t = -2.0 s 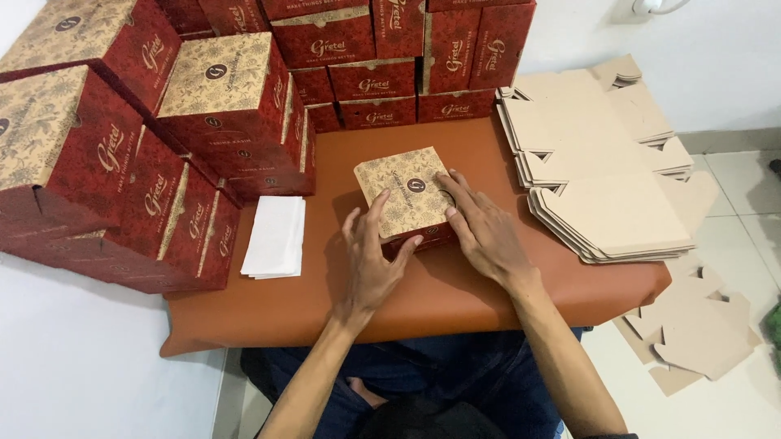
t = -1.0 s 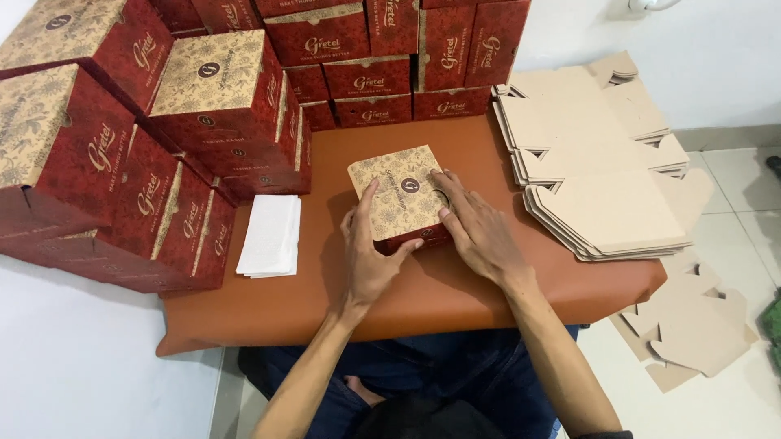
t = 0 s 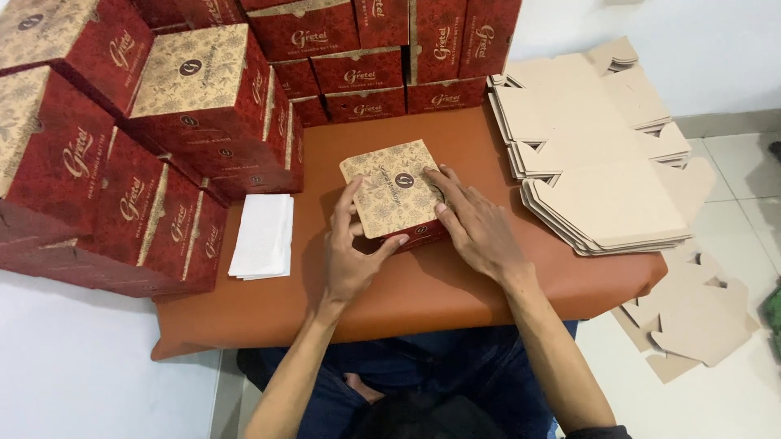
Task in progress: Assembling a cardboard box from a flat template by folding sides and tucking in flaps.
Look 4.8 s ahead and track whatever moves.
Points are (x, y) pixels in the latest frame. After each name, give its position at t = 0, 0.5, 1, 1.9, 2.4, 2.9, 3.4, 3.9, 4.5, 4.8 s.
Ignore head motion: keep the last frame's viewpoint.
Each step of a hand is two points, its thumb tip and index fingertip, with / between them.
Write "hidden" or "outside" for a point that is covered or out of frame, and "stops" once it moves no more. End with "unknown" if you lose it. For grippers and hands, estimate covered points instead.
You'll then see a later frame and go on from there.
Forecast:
red cardboard box with tan floral lid: (397, 193) (397, 188) (404, 190) (403, 170) (403, 170) (403, 175) (401, 174) (401, 175) (402, 176) (390, 173)
left hand: (407, 238)/(352, 170) (409, 256)/(368, 189) (401, 253)/(407, 227) (372, 210)/(368, 191) (367, 210)/(367, 196) (375, 218)/(376, 207) (375, 219)/(378, 210) (375, 218)/(378, 211) (369, 218)/(376, 208) (339, 205)/(354, 191)
right hand: (438, 205)/(423, 171) (440, 201)/(420, 179) (425, 230)/(418, 204) (463, 186)/(458, 177) (450, 193)/(446, 179) (406, 217)/(422, 219) (397, 211)/(415, 212) (404, 205)/(416, 196) (423, 208)/(434, 197) (431, 201)/(441, 214)

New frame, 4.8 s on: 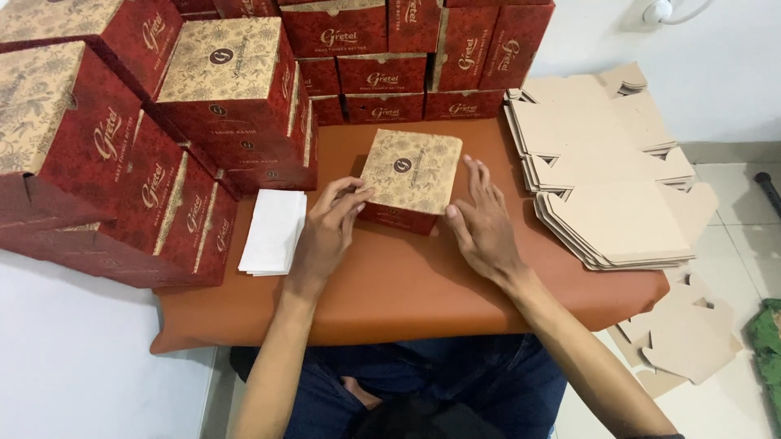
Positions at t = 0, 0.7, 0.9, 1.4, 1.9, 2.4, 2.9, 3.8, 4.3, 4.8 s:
red cardboard box with tan floral lid: (411, 177) (411, 177) (410, 181) (399, 192) (395, 191) (395, 191) (392, 193) (393, 191) (394, 204) (394, 204)
left hand: (357, 205)/(374, 192) (367, 209)/(375, 196) (403, 232)/(377, 194) (397, 242)/(384, 193) (382, 232)/(404, 218) (411, 233)/(421, 226) (397, 238)/(409, 218) (371, 214)/(385, 186) (355, 220)/(383, 204) (417, 250)/(385, 201)
right hand: (451, 207)/(456, 221) (439, 209)/(449, 220) (430, 217)/(445, 222) (440, 219)/(439, 214) (438, 213)/(437, 207) (434, 215)/(432, 211) (437, 222)/(432, 212) (434, 235)/(435, 199) (425, 237)/(422, 218) (417, 246)/(416, 225)

